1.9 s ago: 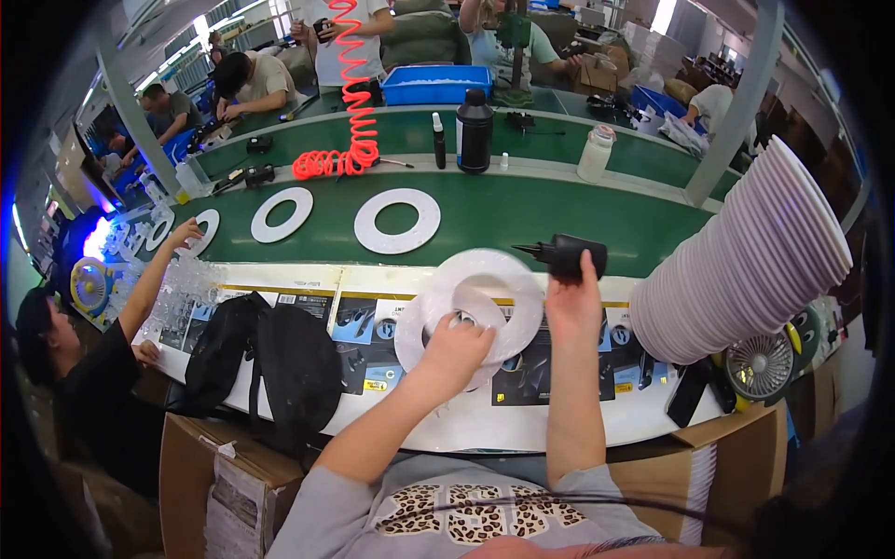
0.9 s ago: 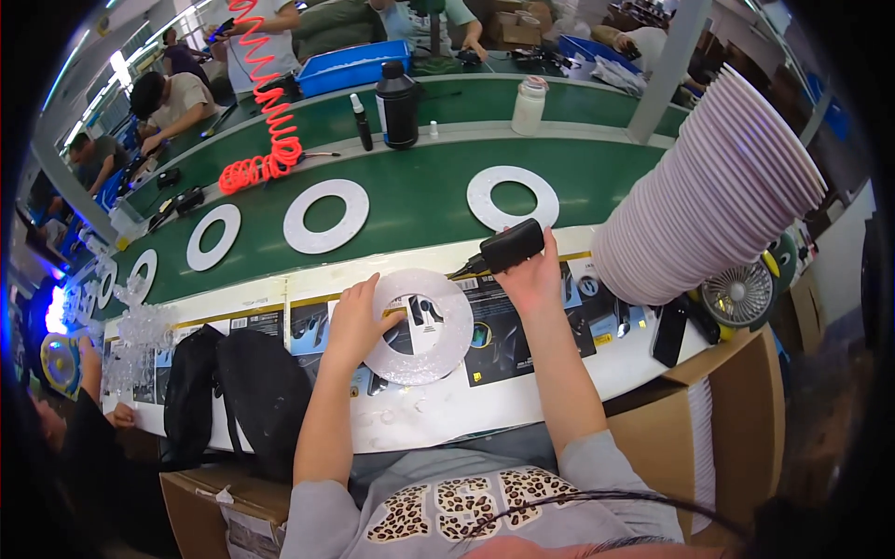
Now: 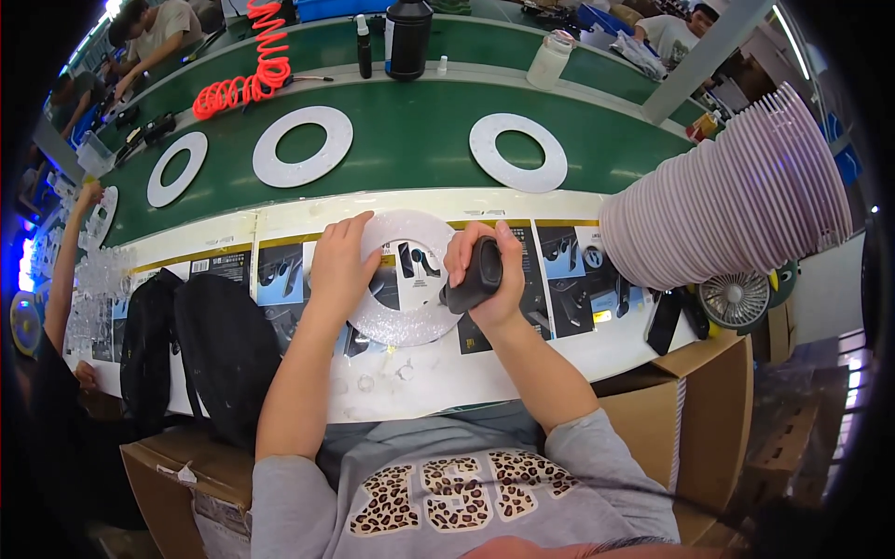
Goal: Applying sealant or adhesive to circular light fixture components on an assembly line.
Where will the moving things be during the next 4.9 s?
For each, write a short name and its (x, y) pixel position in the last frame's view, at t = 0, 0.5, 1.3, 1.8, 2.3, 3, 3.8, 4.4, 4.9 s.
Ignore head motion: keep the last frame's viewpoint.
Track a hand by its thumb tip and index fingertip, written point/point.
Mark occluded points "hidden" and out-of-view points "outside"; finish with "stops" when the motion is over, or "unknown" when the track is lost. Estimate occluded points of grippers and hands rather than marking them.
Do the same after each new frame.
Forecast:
black glue squeeze bottle: (477, 275) (475, 276) (495, 275) (486, 274) (485, 273) (514, 251) (512, 251) (543, 254) (537, 259)
white glittery ring: (401, 278) (401, 278) (402, 277) hidden hidden (406, 277) (405, 276) (403, 275) (414, 299)
right hand: (506, 222)/(470, 265) (499, 222)/(467, 267) (529, 220)/(491, 263) (505, 216)/(478, 266) (503, 217)/(475, 266) (552, 207)/(514, 239) (543, 203)/(509, 238) (595, 215)/(554, 237) (586, 214)/(549, 242)

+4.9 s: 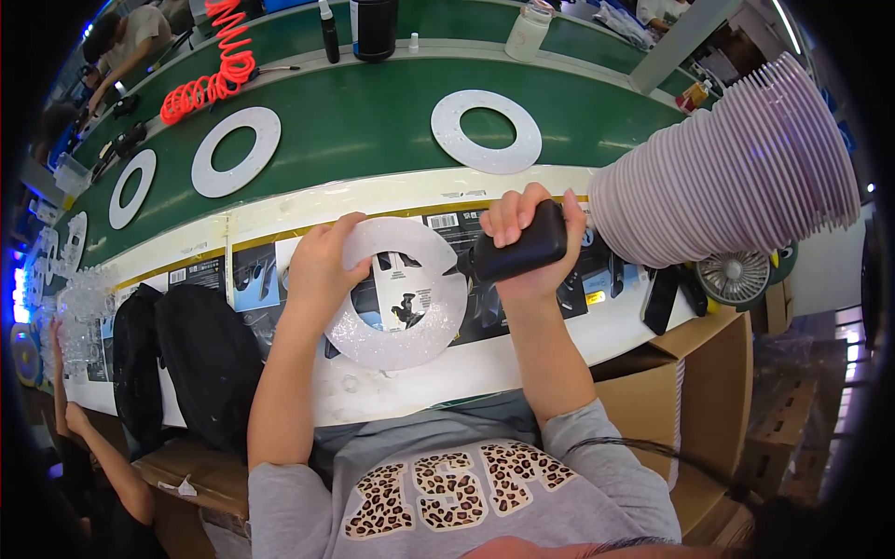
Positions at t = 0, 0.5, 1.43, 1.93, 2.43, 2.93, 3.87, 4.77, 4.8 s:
black glue squeeze bottle: (520, 245) (474, 260) (472, 257) (485, 252) (475, 258) (487, 253) (480, 248) (505, 233) (504, 234)
white glittery ring: (393, 292) (391, 290) (392, 291) (397, 309) stops
left hand: (365, 262)/(358, 217) (367, 262)/(362, 214) (366, 261)/(362, 214) (381, 275)/(385, 228) (382, 274)/(385, 226) (381, 274)/(385, 226) (383, 274)/(388, 225) (363, 231)/(359, 200) (367, 224)/(365, 193)
right hand: (573, 193)/(532, 225) (500, 196)/(470, 248) (495, 196)/(466, 246) (515, 188)/(482, 238) (497, 193)/(469, 245) (519, 191)/(484, 240) (515, 189)/(478, 233) (541, 180)/(504, 219) (540, 179)/(503, 219)

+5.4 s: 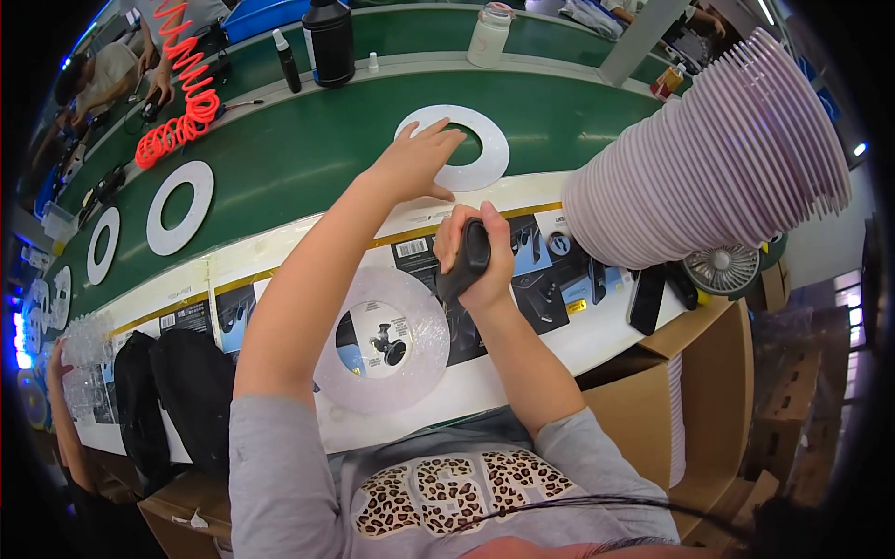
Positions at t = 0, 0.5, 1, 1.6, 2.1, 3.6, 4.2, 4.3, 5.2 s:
black glue squeeze bottle: (466, 260) (466, 260) (469, 259) (456, 266) (454, 265) (442, 280) (448, 275) (445, 265) (438, 248)
white glittery ring: (453, 148) (452, 146) (379, 131) (342, 142) stops
white glittery ring: (378, 340) (378, 340) (378, 340) (378, 340) (372, 338) (398, 356) stops
left hand: (444, 195)/(461, 139) (466, 193)/(477, 155) (390, 172)/(388, 126) (308, 272)/(298, 242) (322, 290)/(309, 259) (374, 326)/(372, 277) stops
right hand: (490, 202)/(459, 248) (492, 204)/(459, 249) (497, 201)/(461, 247) (468, 200)/(447, 255) (466, 199)/(446, 254) (459, 217)/(436, 269) (490, 208)/(450, 259) (494, 203)/(450, 248) (407, 251)/(429, 198)

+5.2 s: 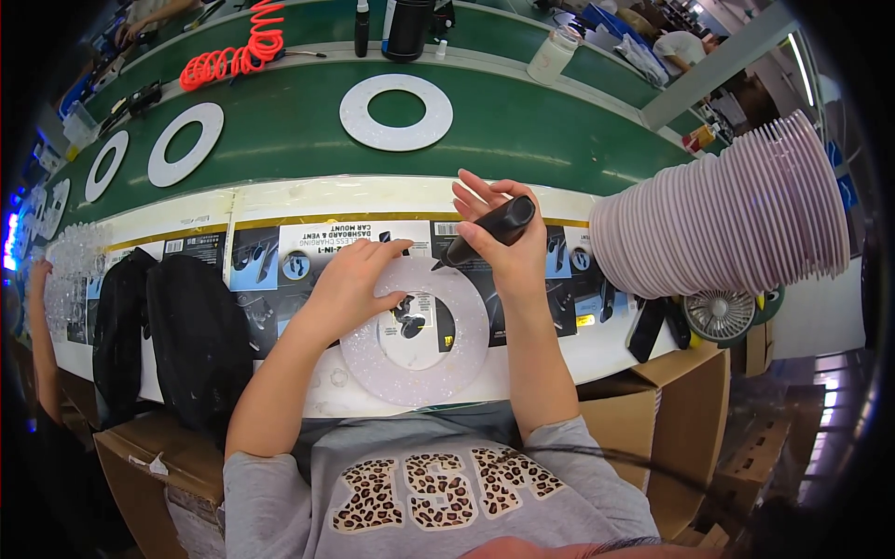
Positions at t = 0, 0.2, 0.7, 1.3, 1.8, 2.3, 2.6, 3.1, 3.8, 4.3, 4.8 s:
black glue squeeze bottle: (489, 231) (490, 230) (494, 227) (493, 251) (484, 257) (480, 257) (482, 257) (519, 245) (507, 245) (510, 244) (498, 246)
right hand: (460, 226)/(491, 183) (463, 222)/(493, 184) (463, 220)/(496, 192) (561, 210)/(504, 222) (534, 213)/(490, 240) (525, 211)/(484, 240) (528, 211)/(486, 241) (568, 207)/(526, 228) (548, 202)/(510, 229) (558, 205)/(517, 225) (544, 208)/(502, 230)

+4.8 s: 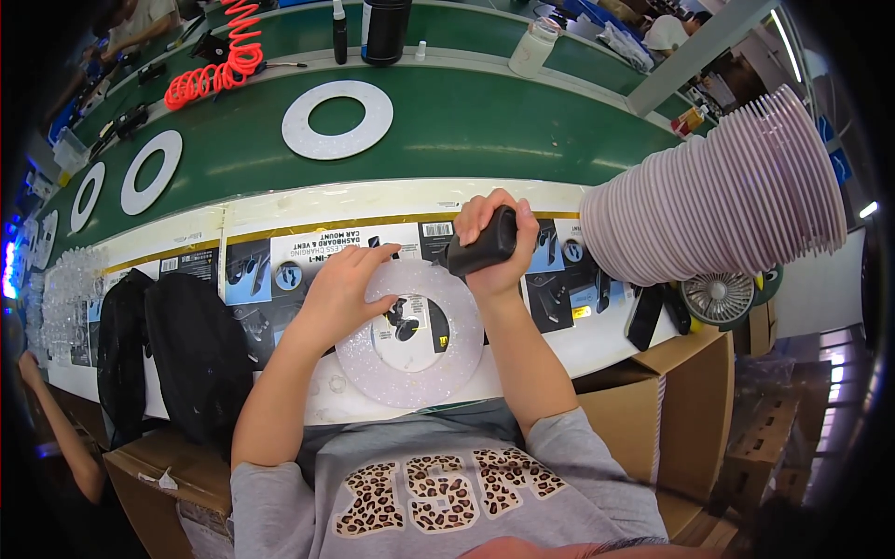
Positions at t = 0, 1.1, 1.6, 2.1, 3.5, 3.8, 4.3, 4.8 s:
black glue squeeze bottle: (484, 243) (502, 224) (561, 200) (557, 201) (533, 194) (550, 198) (518, 202) (497, 212)
white glittery ring: hidden (390, 321) (398, 188) (461, 116) stops
small stack of white rings: hidden (808, 162) (808, 162) (808, 162) hidden (351, 118) (399, 265) (390, 264)
right hand: (527, 201)/(487, 227) (547, 195)/(517, 202) (619, 205)/(588, 187) (609, 204)/(584, 186) (578, 190)/(554, 159) (599, 197)/(575, 170) (570, 180)/(542, 179) (546, 181)/(527, 180)

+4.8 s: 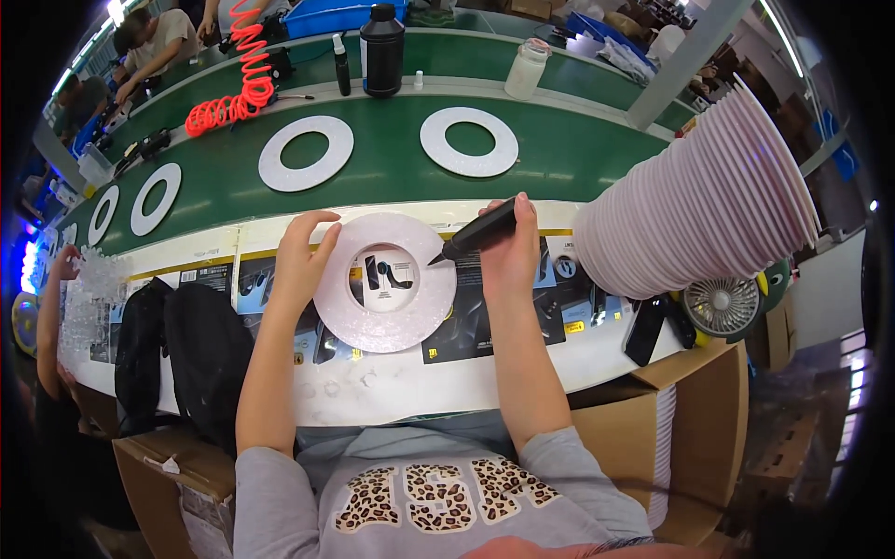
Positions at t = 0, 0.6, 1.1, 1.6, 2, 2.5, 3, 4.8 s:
black glue squeeze bottle: (481, 231) (479, 233) (482, 240) (494, 251) (503, 254) (489, 266) hidden (515, 254)
left hand: (336, 229)/(333, 219) (337, 239)/(334, 226) (356, 256)/(343, 229) (365, 266)/(350, 231) stops
right hand: (525, 198)/(510, 198) (513, 206)/(503, 201) (532, 209)/(506, 212) (551, 219)/(512, 224) (561, 226)/(520, 229) (543, 221)/(498, 238) unknown

